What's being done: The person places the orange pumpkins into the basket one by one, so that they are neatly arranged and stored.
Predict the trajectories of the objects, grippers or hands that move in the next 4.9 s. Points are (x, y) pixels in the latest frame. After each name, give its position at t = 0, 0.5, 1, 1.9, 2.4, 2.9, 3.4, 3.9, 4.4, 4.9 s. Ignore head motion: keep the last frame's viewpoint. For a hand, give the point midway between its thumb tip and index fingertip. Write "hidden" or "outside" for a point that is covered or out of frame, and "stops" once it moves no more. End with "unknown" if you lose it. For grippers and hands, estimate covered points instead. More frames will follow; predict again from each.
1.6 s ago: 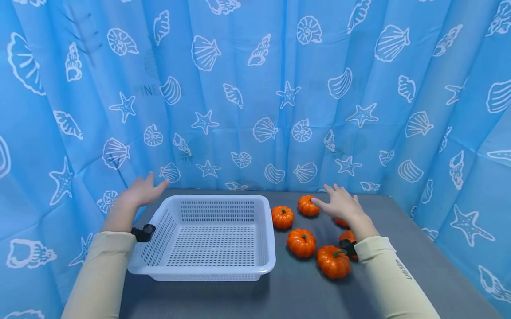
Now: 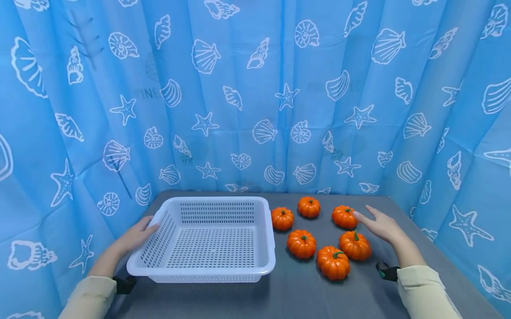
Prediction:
right hand: (367, 211) (375, 219) (371, 226) (365, 235) (364, 239) (362, 240) (361, 242) (361, 242) (361, 242) (365, 241)

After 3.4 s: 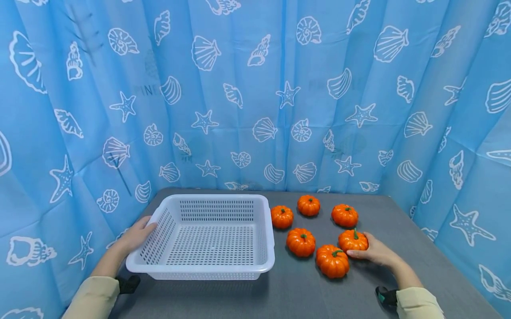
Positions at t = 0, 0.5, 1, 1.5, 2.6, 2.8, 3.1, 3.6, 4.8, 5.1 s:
small orange pumpkin: (353, 243) (353, 242) (355, 242) (359, 242) (368, 235) (368, 233) (368, 230) (364, 226) (348, 216) (346, 213)
right hand: (360, 241) (360, 241) (361, 241) (364, 241) (373, 233) (373, 230) (373, 228) (370, 224) (354, 216) (351, 213)

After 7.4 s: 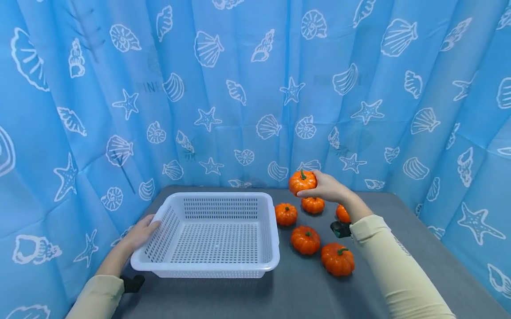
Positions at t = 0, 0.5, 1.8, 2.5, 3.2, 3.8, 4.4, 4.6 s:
small orange pumpkin: (303, 183) (284, 184) (247, 194) (229, 201) (220, 206) (213, 210) (205, 214) (201, 215)
right hand: (307, 183) (289, 185) (251, 195) (234, 203) (224, 207) (217, 212) (208, 216) (204, 218)

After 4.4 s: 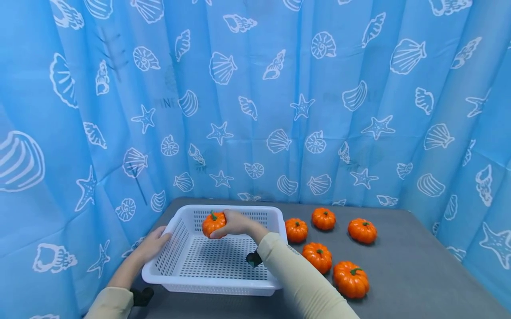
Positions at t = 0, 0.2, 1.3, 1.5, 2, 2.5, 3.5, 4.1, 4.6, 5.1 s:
small orange pumpkin: (215, 225) (211, 227) (201, 233) (200, 234) (199, 237) (199, 238) (200, 240) (198, 241) stops
right hand: (218, 227) (215, 229) (205, 236) (204, 236) (204, 239) (204, 239) (204, 242) stops

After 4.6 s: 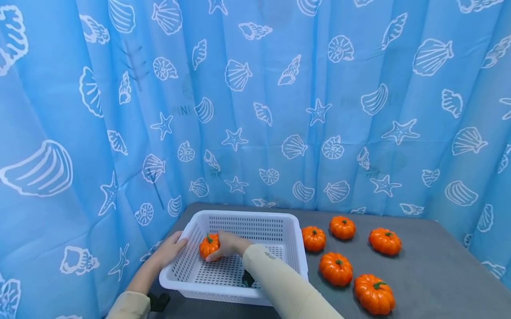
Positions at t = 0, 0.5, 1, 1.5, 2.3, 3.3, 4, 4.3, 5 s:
right hand: (216, 248) (216, 249) (219, 246) (223, 233) (261, 199) (318, 198) (356, 206) (369, 209) (396, 220)

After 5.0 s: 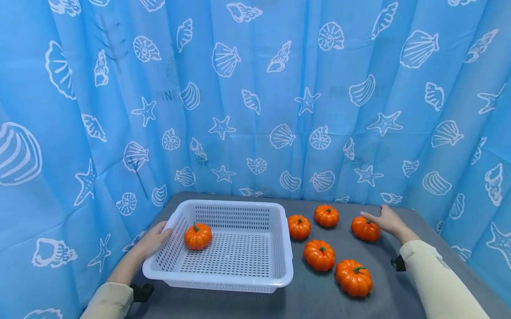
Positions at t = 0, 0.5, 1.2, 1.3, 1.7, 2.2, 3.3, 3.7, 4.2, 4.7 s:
small orange pumpkin: (366, 229) (366, 229) (366, 229) (366, 229) (365, 227) (365, 227) (352, 206) (336, 197) (321, 192) (300, 186)
right hand: (378, 210) (378, 218) (376, 224) (376, 224) (372, 225) (371, 227) (357, 207) (341, 197) (326, 192) (304, 186)

